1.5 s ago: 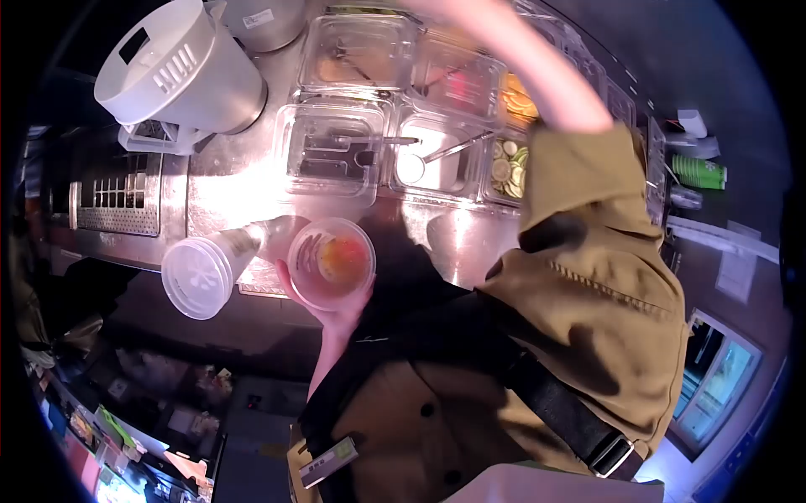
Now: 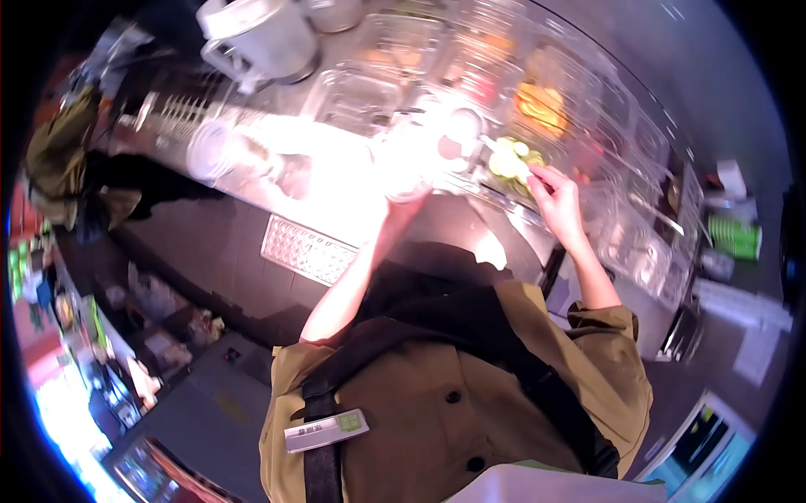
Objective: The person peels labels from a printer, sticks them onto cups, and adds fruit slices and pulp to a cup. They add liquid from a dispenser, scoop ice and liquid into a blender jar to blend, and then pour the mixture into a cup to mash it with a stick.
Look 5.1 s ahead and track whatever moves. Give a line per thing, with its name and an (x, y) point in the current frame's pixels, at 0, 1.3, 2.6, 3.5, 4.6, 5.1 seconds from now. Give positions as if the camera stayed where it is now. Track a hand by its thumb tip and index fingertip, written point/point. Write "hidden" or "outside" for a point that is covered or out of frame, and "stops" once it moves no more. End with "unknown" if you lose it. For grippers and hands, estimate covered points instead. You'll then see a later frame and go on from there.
clear plastic cup with fruit pulp: (407, 163) (95, 248) (72, 123) hidden (86, 98) (86, 98)
tall frosted plastic cup stack: (229, 152) (119, 145) (94, 82) stops
clear blender jar: hidden hidden hidden hidden (58, 130) (61, 157)
black square blender lid: hidden hidden hidden hidden (54, 127) (102, 110)
left hand: (431, 195)/(391, 149) (101, 245)/(93, 257) (75, 121)/(69, 125) unknown
right hand: (528, 180)/(526, 167) (126, 164)/(126, 133) (94, 97)/(98, 81) unknown

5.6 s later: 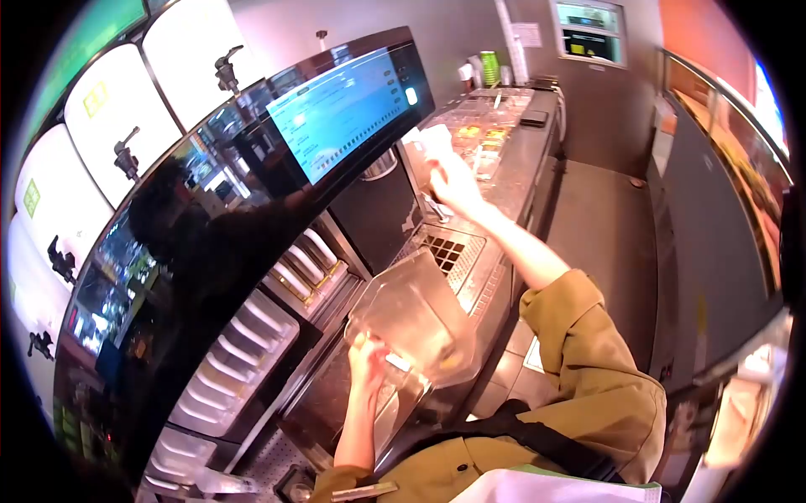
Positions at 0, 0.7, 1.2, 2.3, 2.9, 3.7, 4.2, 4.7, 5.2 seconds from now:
clear blender jar: (413, 321) (429, 210) (407, 216) hidden hidden hidden hidden (411, 230) (411, 230)
metal ice scoop: hidden hidden hidden (339, 445) (339, 445) (342, 379) (349, 402) (354, 352) (467, 234)
left hand: (382, 342)/(377, 337) (432, 232)/(428, 236) (412, 230)/(404, 238) outside outside outside outside (290, 415)/(282, 412) (394, 220)/(388, 234)
right hand: (435, 172)/(431, 163) (417, 96)/(418, 84) (419, 90)/(423, 80) outside/(184, 502) (284, 427)/(282, 427) (345, 372)/(350, 368) (347, 404)/(353, 407) (371, 349)/(379, 350) (479, 223)/(485, 231)

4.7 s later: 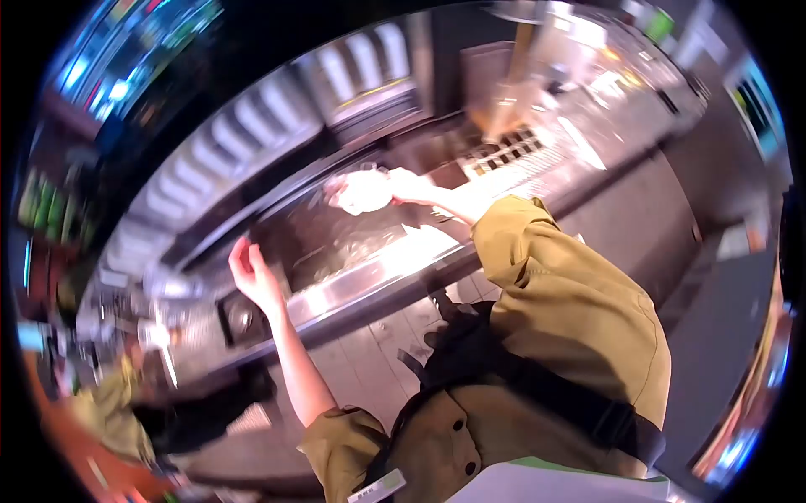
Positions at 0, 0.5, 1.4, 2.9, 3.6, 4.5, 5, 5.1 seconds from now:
clear blender jar: (501, 103) (501, 103) (508, 90) (478, 105) (231, 335) (211, 311) stops
metal ice scoop: (361, 191) (559, 146) (570, 72) (559, 88) (350, 239) (256, 220) (186, 265) (194, 263)
left hand: (252, 247)/(244, 239) (492, 75)/(474, 85) (494, 76)/(486, 89) (460, 121)/(457, 117) (233, 369)/(230, 366) (211, 348)/(206, 354) (226, 357)/(220, 346) (228, 354)/(221, 348)
right hand: (382, 196)/(390, 201) (577, 147)/(576, 159) (586, 71)/(586, 82) (579, 84)/(583, 94) (357, 229)/(354, 227) (264, 187)/(266, 191) (187, 227)/(199, 221) (198, 227)/(209, 223)

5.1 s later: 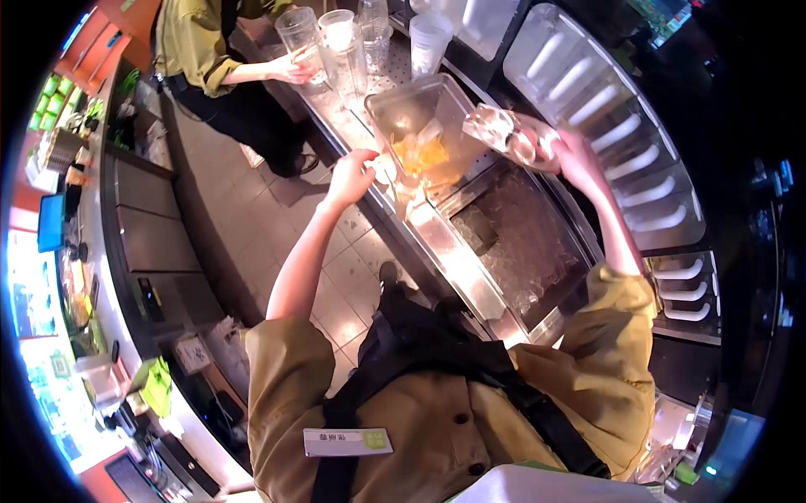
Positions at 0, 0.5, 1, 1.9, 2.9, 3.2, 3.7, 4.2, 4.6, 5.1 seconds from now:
black square blender lid: (442, 185) (442, 185) (395, 37) (449, 111) (435, 104) (432, 111) (431, 109) (442, 100) (434, 102) (371, 54)
metal ice scoop: (513, 136) (511, 140) (514, 153) (478, 224) stops
left hand: (371, 169)/(374, 155) (381, 128)/(391, 120) (371, 48)/(369, 49) (411, 174)/(422, 158) (417, 77)/(413, 51) (439, 69)/(433, 62) (438, 72)/(443, 63) (440, 67)/(445, 61) (441, 68)/(440, 48) (317, 69)/(292, 58)
right hand: (553, 135)/(553, 144) (565, 152)/(570, 158) (563, 170)/(563, 177) (492, 228)/(494, 230) (454, 78)/(475, 51) (455, 63)/(471, 50) (451, 174)/(465, 143) (470, 144)/(476, 130) (458, 164)/(470, 128) (498, 181)/(495, 139)

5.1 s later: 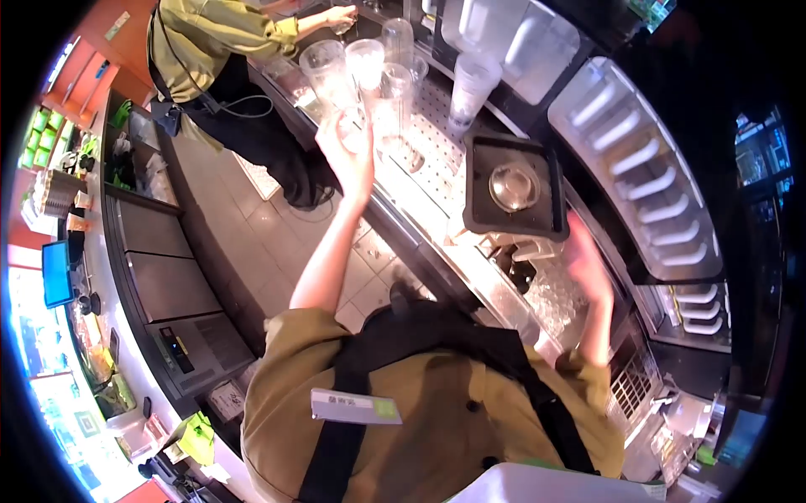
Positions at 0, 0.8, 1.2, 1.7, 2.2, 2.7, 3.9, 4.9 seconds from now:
metal ice scoop: (516, 268) (516, 268) (516, 268) (540, 259) (603, 278) (582, 286) hidden hidden
clear plastic shaker cup: (331, 83) (265, 265) (402, 337) (475, 285) (518, 266) (536, 300) (648, 480) (669, 472)
left hand: (373, 127)/(341, 112) (266, 268)/(209, 278) (421, 337)/(363, 343) (492, 305)/(485, 261) (546, 287)/(578, 242) (552, 336)/(544, 291) (648, 494)/(657, 481) (669, 477)/(680, 458)
right hand: (576, 263)/(564, 211) (523, 228)/(526, 221) (526, 271)/(529, 273) (542, 255)/(543, 256) (611, 268)/(610, 273) (575, 274)/(576, 276) (673, 458)/(673, 458) (680, 449)/(682, 446)

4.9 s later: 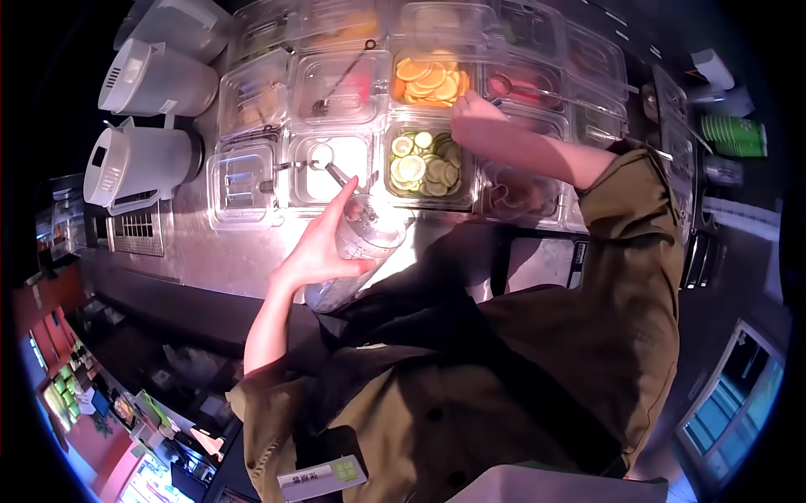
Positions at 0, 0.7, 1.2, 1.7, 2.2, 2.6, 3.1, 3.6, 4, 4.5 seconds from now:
clear plastic shaker cup: (356, 245) (367, 226) (279, 328) (130, 339) (126, 282) (103, 292) (118, 304) (120, 313) (119, 309) (121, 292)
frosted plastic muddler stick: hidden hidden hidden hidden (92, 253) (75, 332) (82, 318) (85, 319) (82, 319) (77, 317)
small fruit tongs: (456, 126) (434, 171) hidden hidden hidden hidden hidden hidden hidden hidden
clear fruit container lid: (523, 170) (515, 168) (470, 172) hidden hidden hidden hidden hidden hidden hidden
left hand: (367, 266)/(353, 179) (371, 246)/(371, 155) (294, 351)/(247, 293) (140, 343)/(121, 352) (137, 300)/(114, 265) (118, 309)/(85, 265) (119, 304)/(107, 281) (119, 305)/(103, 286) (119, 310)/(105, 285) (125, 301)/(111, 273)
right hand: (473, 134)/(473, 123) (531, 169)/(522, 143) (443, 183)/(453, 143) (163, 216)/(159, 210) (99, 265)/(88, 258) (74, 349)/(65, 334) (73, 339)/(64, 324) (82, 343)/(80, 325) (83, 350)/(77, 328) (78, 383)/(62, 361)

